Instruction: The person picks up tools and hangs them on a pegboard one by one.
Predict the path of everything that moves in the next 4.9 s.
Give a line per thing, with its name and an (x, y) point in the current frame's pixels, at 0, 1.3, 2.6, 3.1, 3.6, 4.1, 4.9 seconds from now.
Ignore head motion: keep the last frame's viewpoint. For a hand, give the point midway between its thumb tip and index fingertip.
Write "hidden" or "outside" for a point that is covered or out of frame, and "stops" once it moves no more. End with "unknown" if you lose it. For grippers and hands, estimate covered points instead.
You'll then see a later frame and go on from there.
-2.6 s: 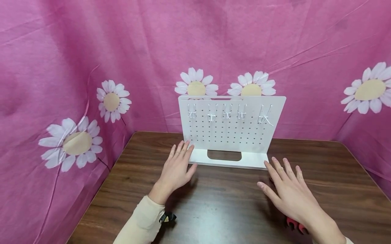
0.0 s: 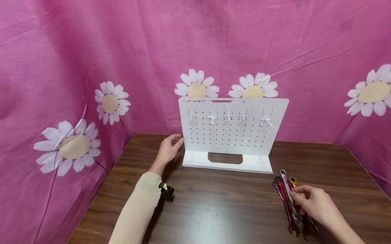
silver combination wrench: (290, 195) (287, 195) (281, 185) (266, 178) (252, 173) (241, 169) (225, 164)
right hand: (297, 194) (293, 198) (286, 186) (270, 179) (256, 171) (246, 168) (229, 163)

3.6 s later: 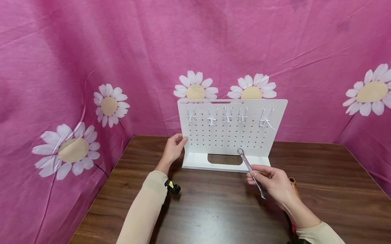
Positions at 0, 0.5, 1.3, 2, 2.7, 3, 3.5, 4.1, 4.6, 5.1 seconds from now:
silver combination wrench: (252, 174) (241, 169) (225, 165) (212, 158) (197, 148) (194, 146) (192, 144) (192, 140) (193, 135) (193, 132)
right hand: (256, 172) (245, 169) (228, 164) (215, 157) (200, 147) (196, 144) (194, 142) (195, 137) (195, 134) (199, 135)

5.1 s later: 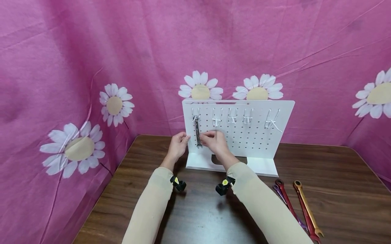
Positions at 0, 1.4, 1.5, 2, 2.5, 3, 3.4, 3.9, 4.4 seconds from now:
right hand: (204, 136) (218, 145) (219, 146) (230, 149) (241, 157) (252, 163) (262, 170) (271, 179) (279, 186)

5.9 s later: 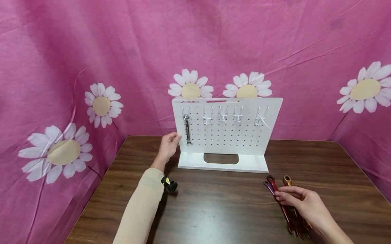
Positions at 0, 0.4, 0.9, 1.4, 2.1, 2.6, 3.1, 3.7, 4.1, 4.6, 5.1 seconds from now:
red combination wrench: (281, 204) (281, 204) (281, 204) (282, 205) (283, 205) (282, 203) (279, 198) (271, 190) (263, 185) (252, 178) (243, 173)
right hand: (285, 194) (288, 196) (284, 199) (284, 204) (285, 204) (286, 200) (282, 195) (274, 186) (265, 181) (255, 176) (246, 170)

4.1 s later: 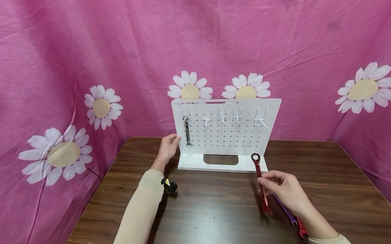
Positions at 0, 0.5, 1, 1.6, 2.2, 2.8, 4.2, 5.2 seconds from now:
red combination wrench: (261, 185) (251, 179) (242, 173) (227, 167) (219, 157) (210, 151) (207, 141) (207, 135)
right hand: (264, 181) (254, 176) (245, 170) (231, 164) (223, 155) (213, 150) (211, 138) (219, 137)

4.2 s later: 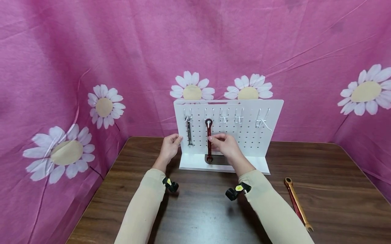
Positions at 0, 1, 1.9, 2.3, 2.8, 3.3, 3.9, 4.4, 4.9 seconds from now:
right hand: (213, 138) (221, 138) (240, 148) (248, 153) (260, 166) (270, 176) (277, 192) (284, 203) (285, 208)

